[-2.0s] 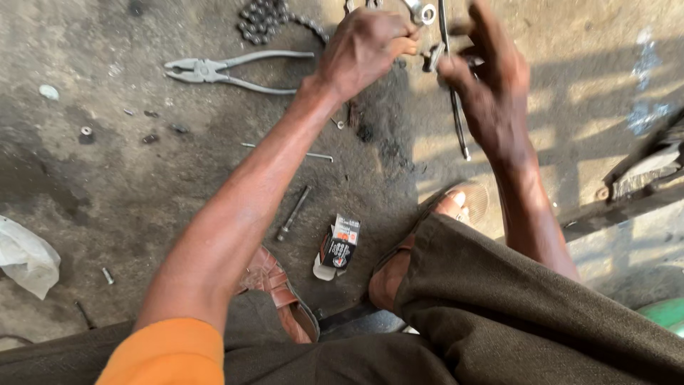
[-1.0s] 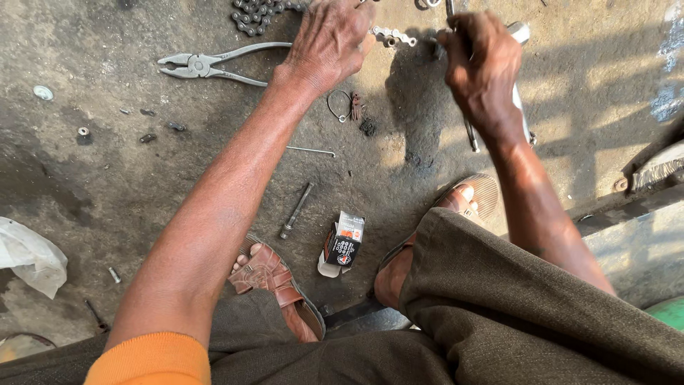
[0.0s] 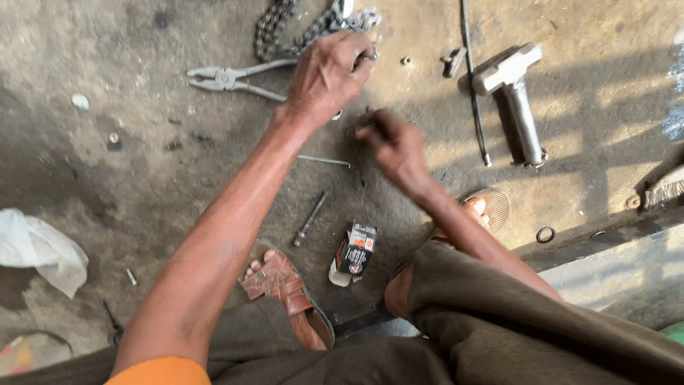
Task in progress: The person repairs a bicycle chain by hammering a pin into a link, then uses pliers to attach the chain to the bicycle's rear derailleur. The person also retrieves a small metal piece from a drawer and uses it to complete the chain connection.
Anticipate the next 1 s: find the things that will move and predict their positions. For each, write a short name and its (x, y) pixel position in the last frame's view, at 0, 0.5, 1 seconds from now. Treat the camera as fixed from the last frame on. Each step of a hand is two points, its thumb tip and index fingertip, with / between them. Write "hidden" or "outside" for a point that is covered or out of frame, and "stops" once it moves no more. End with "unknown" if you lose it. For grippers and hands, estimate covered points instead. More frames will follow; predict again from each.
bicycle chain: (305, 27) (335, 49) (334, 51)
left hand: (371, 58)/(364, 54) (370, 84)/(374, 85) (390, 65)/(382, 67)
right hand: (364, 130)/(364, 122) (416, 93)/(408, 73) (392, 110)/(413, 101)

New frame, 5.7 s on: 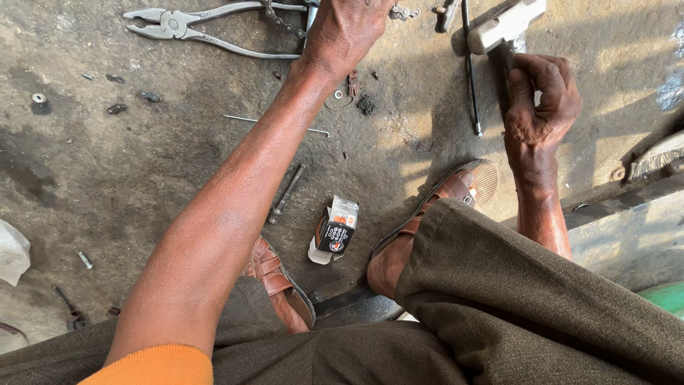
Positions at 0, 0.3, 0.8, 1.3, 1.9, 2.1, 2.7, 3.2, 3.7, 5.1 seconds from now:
bicycle chain: hidden hidden (284, 14) (284, 6) outside outside outside outside outside outside
steel hammer: (513, 45) (514, 46) (515, 46) (476, 37) (567, 6) outside (519, 39) (528, 66) stops
right hand: (517, 74)/(514, 67) (517, 74)/(513, 68) (510, 81)/(527, 55) (478, 85)/(528, 12) (551, 42)/outside (500, 16)/outside (525, 72)/(544, 28) (454, 18)/outside (475, 8)/(465, 16) (508, 67)/(513, 66)

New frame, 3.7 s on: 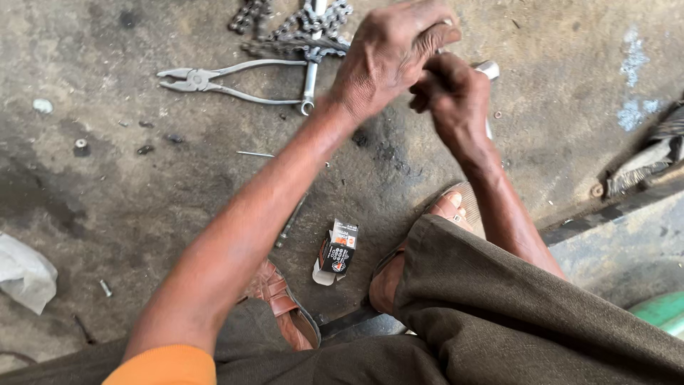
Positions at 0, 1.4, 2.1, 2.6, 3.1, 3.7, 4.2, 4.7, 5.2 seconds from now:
bicycle chain: (305, 30) (299, 43) (290, 69) (281, 60) (262, 95) (197, 150) (211, 127) (224, 127) (243, 120)
thin metal punch pin: hidden (432, 99) (422, 114) (412, 119) (440, 19) outside outside outside outside
left hand: (451, 31)/(447, 12) (412, 101)/(411, 96) (411, 93)/(403, 83) (405, 93)/(399, 83) outside outside outside outside outside
right hand: (423, 70)/(417, 75) (451, 110)/(454, 109) (436, 129)/(424, 130) (418, 148)/(406, 148) (436, 82)/(420, 96) outside/(322, 13) outside outside/(341, 10) (399, 18)/(396, 6)

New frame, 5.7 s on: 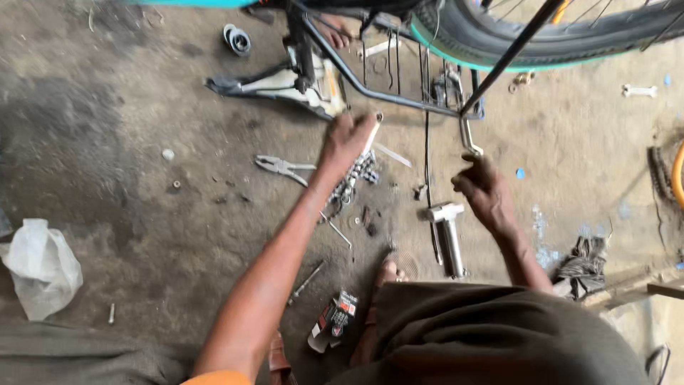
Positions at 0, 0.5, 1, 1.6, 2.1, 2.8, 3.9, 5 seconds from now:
bicycle chain: (355, 180) (343, 176) (356, 161) (338, 192) (323, 187) (325, 195) (312, 168) (333, 175)
metal pliers: (286, 169) (286, 169) (282, 163) (422, 146) (677, 149) (437, 277) (453, 217) (415, 230)
thin metal punch pin: (393, 156) (385, 110) (391, 111) (385, 109) (399, 111) (405, 154) (413, 150) (387, 132)
left hand: (375, 119)/(358, 141) (347, 70)/(348, 98) (324, 61)/(355, 92) (351, 40)/(336, 87) (358, 12)/(346, 72) (407, 60)/(372, 98) (412, 104)/(393, 120) (382, 60)/(363, 87)
right hand: (456, 184)/(461, 167) (373, 192)/(367, 184) (316, 181)/(306, 168) (395, 175)/(394, 143) (638, 243)/(619, 203) (455, 361)/(428, 300) (483, 274)/(490, 272) (428, 285)/(409, 265)

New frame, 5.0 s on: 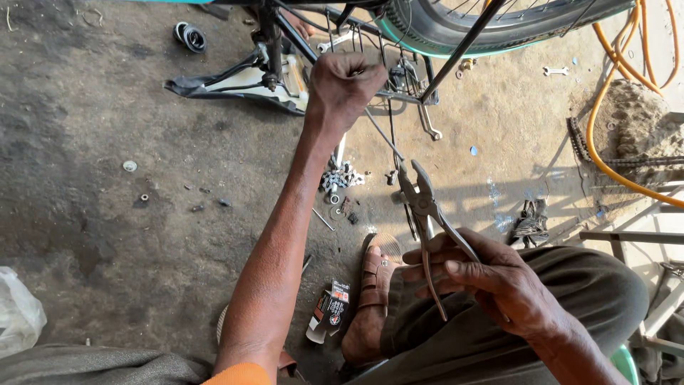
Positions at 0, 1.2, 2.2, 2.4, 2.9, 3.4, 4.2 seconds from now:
bicycle chain: (340, 179) (343, 177) (314, 162) (314, 169) (325, 170) (341, 171) (332, 174)
metal pliers: (430, 219) (429, 223) (416, 224) (380, 218) (430, 231) (438, 151) (446, 106)
thin metal punch pin: (384, 135) (390, 142) (390, 149) (377, 149) (378, 181) (352, 197) (352, 197)
left hand: (377, 70)/(362, 95) (390, 77)/(371, 105) (393, 83)/(378, 108) (382, 86)/(371, 104) (326, 59)/(307, 89) (378, 77)/(406, 98) (448, 128)/(443, 130)
right hand: (453, 264)/(427, 251) (451, 264)/(441, 270) (431, 275)/(428, 278) (382, 264)/(379, 263) (468, 287)/(465, 279) (443, 179)/(439, 175) (444, 162)/(446, 157)

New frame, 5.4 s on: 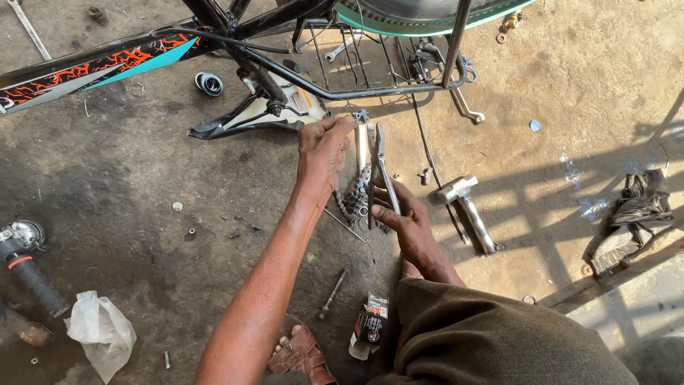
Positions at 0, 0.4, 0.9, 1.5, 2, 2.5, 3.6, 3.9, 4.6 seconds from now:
metal pliers: (379, 171) (393, 152) (381, 159) (383, 152) (393, 165) (408, 168) (390, 136) stops
left hand: (350, 118)/(357, 123) (351, 124)/(356, 129) (358, 124)/(362, 131) (352, 129)/(352, 134) (357, 142)/(359, 150) (342, 139)/(351, 135) (245, 136)/(256, 135) (242, 136)/(243, 140) (175, 199)/(169, 207)
right hand: (373, 209)/(380, 178) (379, 184)/(381, 159) (378, 202)/(383, 170) (387, 191)/(388, 179) (398, 202)/(394, 197) (410, 190)/(412, 190) (407, 158)/(408, 147) (405, 162)/(406, 152) (402, 166)/(407, 158)

